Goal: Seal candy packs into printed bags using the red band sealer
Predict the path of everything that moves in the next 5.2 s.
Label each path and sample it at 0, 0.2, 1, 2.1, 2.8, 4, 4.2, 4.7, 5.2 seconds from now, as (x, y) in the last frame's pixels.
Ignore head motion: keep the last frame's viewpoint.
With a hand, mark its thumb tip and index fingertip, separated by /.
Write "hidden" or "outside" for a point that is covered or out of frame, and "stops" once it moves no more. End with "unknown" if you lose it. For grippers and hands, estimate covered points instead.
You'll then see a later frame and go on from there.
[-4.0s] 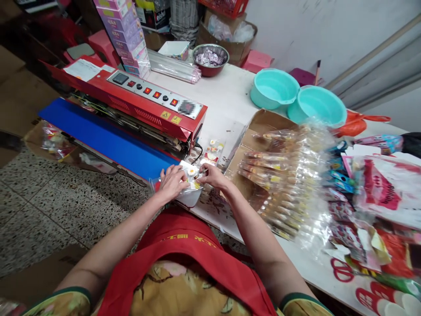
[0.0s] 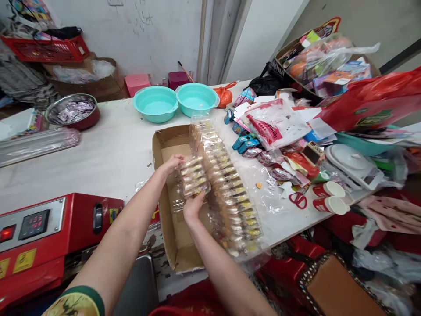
stack of bagged candy packs: (193, 176) (189, 169) (184, 178) (133, 243) stops

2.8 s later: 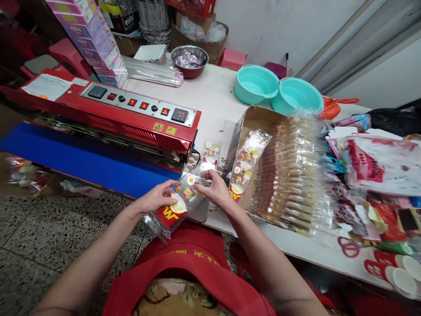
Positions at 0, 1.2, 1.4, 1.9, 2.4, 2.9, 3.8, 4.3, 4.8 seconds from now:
clear candy pack with red fries print: (176, 205) (181, 203) (180, 197) (175, 195) (172, 189) (140, 175) (36, 147) hidden hidden
clear candy pack with red fries print: hidden hidden hidden hidden hidden (246, 168) (249, 172) (173, 209) (179, 204)
left hand: (179, 201)/(182, 185) (185, 180)/(179, 176) (184, 176)/(177, 172) (186, 165)/(182, 165) (178, 165)/(174, 164) (134, 155)/(118, 150) (221, 181)/(212, 159) (194, 198)/(192, 184) (190, 167)/(186, 169)
right hand: (196, 185)/(202, 177) (200, 178)/(201, 180) (201, 176)/(202, 177) (194, 173)/(196, 173) (192, 163)/(197, 161) (236, 167)/(259, 168) (251, 178)/(254, 171) (208, 179)/(214, 182) (197, 176)/(201, 176)

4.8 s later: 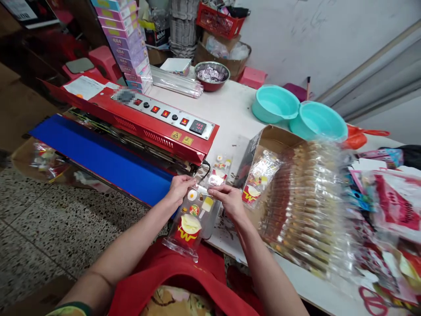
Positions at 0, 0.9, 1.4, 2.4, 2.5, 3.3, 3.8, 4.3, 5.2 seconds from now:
clear candy pack with red fries print: (193, 220) (143, 177) (104, 153) hidden hidden hidden hidden hidden hidden
clear candy pack with red fries print: (259, 180) (262, 175) (259, 174) (195, 204) (191, 209) (193, 202) (196, 204) (197, 211) (200, 204)
left hand: (202, 179)/(197, 181) (156, 162)/(141, 153) (240, 191)/(229, 170) (191, 199)/(191, 187) (191, 201)/(192, 190) (202, 198)/(202, 199) (198, 206)/(200, 203) (194, 215)/(200, 206) (205, 215)/(210, 208)
right hand: (208, 190)/(211, 190) (244, 184)/(269, 188) (230, 195)/(276, 178) (219, 183)/(226, 170) (212, 186)/(215, 177) (212, 199)/(208, 195) (210, 194)/(211, 196) (213, 201)/(215, 200) (216, 206)/(219, 199)

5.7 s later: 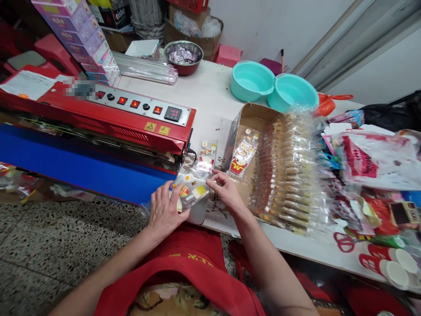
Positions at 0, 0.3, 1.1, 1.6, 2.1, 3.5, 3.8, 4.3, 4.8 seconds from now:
clear candy pack with red fries print: (182, 197) (181, 204) (166, 195) (118, 175) (62, 153) hidden hidden hidden hidden
clear candy pack with red fries print: (242, 157) (242, 157) (242, 157) (244, 148) (240, 151) (163, 211) (175, 198) (171, 194) (171, 194)
empty clear plastic bag: hidden hidden hidden hidden hidden (150, 223) (141, 218) (120, 223) (120, 224)
left hand: (185, 205)/(182, 183) (186, 190)/(171, 171) (171, 167)/(164, 166) (129, 158)/(107, 151) (217, 175)/(207, 158) (142, 217)/(144, 208) (130, 210)/(126, 206) (173, 214)/(166, 192) (175, 211)/(168, 192)
right hand: (204, 181)/(210, 184) (201, 175)/(204, 178) (182, 162)/(189, 160) (233, 156)/(254, 153) (222, 172)/(260, 150) (188, 191)/(196, 191) (198, 185)/(204, 180) (187, 188)/(186, 187) (189, 185)/(190, 186)

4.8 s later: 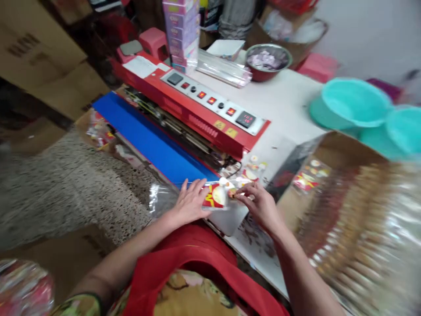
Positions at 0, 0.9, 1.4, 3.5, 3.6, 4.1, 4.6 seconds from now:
clear candy pack with red fries print: (219, 194) (230, 196) (232, 196) (174, 149) (172, 141) hidden hidden
clear candy pack with red fries print: (309, 177) (309, 177) (309, 177) (315, 171) (317, 171) (334, 180) (248, 205)
left hand: (212, 211)/(211, 190) (214, 195)/(224, 191) (230, 190)/(228, 192) (195, 157)/(185, 148) (201, 160)/(191, 150) (286, 195)/(274, 172) (245, 208)/(244, 193)
right hand: (236, 193)/(236, 194) (241, 200)/(253, 186) (240, 198)/(248, 186) (295, 172)/(329, 180) (295, 173)/(333, 182) (288, 194)/(359, 198) (291, 188)/(288, 190)

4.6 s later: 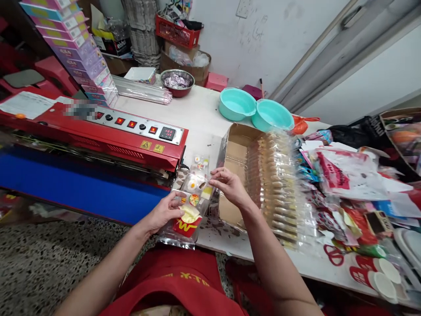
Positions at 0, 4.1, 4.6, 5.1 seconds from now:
bunch of sealed candy packs: hidden outside outside (8, 172)
left hand: (187, 213)/(186, 198) (2, 195)/outside outside (17, 172)/(19, 161)

